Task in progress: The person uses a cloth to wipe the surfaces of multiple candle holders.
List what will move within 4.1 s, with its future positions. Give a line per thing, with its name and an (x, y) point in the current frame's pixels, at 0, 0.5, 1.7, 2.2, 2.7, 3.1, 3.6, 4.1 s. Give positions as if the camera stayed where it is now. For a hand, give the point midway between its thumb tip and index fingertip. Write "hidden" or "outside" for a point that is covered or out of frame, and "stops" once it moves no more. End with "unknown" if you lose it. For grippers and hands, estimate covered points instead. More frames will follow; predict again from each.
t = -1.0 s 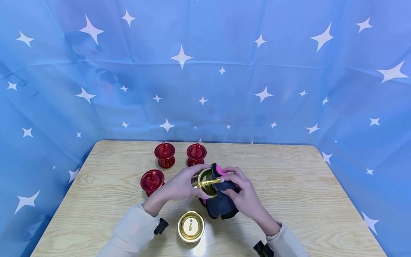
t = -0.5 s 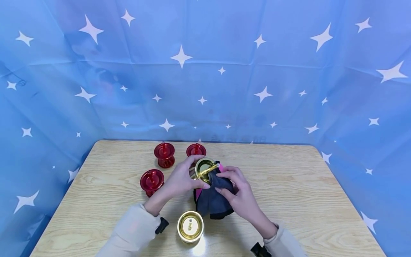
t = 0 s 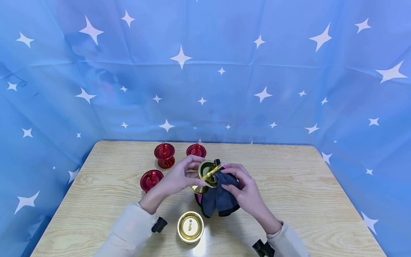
gold candle holder: (206, 176) (205, 171) (205, 175) (205, 178) (204, 176) (202, 169) (207, 169) (213, 164)
gray and pink cloth: (220, 194) (216, 196) (217, 195) (219, 197) (221, 192) (224, 186) (219, 191) (224, 186)
left hand: (211, 171) (212, 171) (209, 170) (212, 173) (211, 169) (204, 158) (210, 163) (215, 169)
right hand: (227, 179) (221, 181) (225, 181) (224, 181) (226, 178) (233, 175) (227, 176) (234, 168)

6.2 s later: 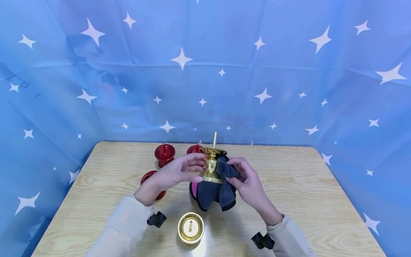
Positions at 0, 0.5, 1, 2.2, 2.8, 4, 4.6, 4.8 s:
gold candle holder: (212, 162) (208, 166) (209, 165) (210, 165) (209, 167) (208, 169) stops
left hand: (211, 168) (213, 172) (210, 169) (212, 171) (211, 173) (209, 175) stops
right hand: (232, 171) (224, 174) (229, 173) (227, 174) (226, 175) (226, 176) stops

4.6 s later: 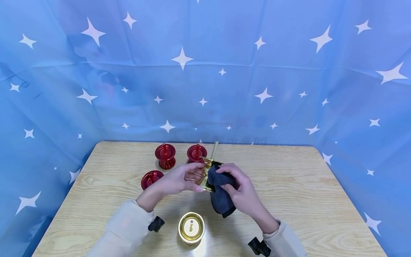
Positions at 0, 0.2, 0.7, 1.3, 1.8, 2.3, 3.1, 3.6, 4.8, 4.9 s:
gold candle holder: (208, 171) (207, 172) (210, 170) (212, 170) (208, 170) (207, 175) (201, 179) (196, 185) stops
gray and pink cloth: (222, 189) (222, 189) (221, 193) (219, 195) (221, 190) (220, 195) (232, 190) (245, 189) stops
left hand: (209, 176) (208, 176) (208, 176) (208, 175) (211, 175) (206, 174) (205, 174) (200, 182) (193, 157) (193, 158)
right hand: (226, 178) (227, 179) (228, 177) (229, 177) (227, 177) (228, 179) (242, 178) (260, 174) (258, 178) (258, 179)

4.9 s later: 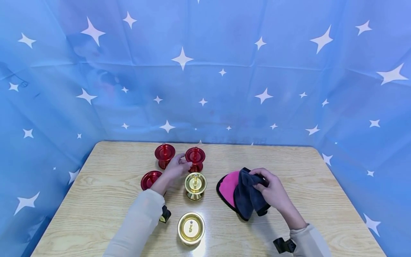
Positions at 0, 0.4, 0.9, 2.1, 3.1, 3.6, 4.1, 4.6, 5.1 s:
gray and pink cloth: (244, 193) (244, 193) (248, 177) (232, 188) (233, 188) (234, 187) (241, 183) (237, 187) (234, 188)
red candle holder: (195, 159) (188, 161) (201, 153) (216, 168) (219, 170) (219, 169) (220, 168) (217, 175) (215, 177)
left hand: (193, 158) (188, 156) (200, 150) (219, 165) (223, 169) (222, 171) stops
right hand: (257, 179) (258, 179) (260, 163) (230, 169) (229, 169) (231, 168) (240, 164) (230, 171) (226, 176)

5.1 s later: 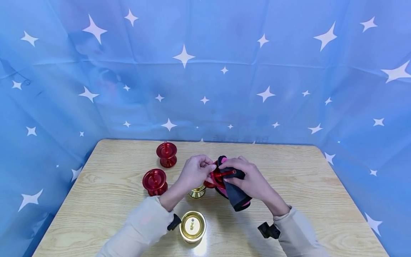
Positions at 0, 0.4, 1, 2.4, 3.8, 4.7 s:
gray and pink cloth: (236, 187) (237, 186) (239, 174) (227, 187) (232, 177) (233, 180)
red candle holder: (217, 176) (217, 175) (221, 164) (217, 166) (218, 169) (219, 169)
right hand: (227, 175) (229, 173) (244, 161) (232, 176) (235, 165) (237, 169)

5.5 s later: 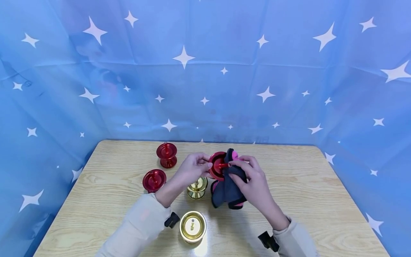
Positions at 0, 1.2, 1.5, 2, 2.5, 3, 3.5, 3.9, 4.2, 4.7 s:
red candle holder: (218, 166) (217, 169) (220, 172) (218, 165) (217, 173) (216, 164) (219, 157) stops
left hand: (219, 164) (219, 164) (221, 166) (219, 165) (217, 165) (214, 154) (220, 155) (222, 163) stops
right hand: (235, 170) (234, 173) (237, 171) (232, 172) (240, 167) (235, 175) (238, 168) (241, 163) (240, 163) (238, 167)

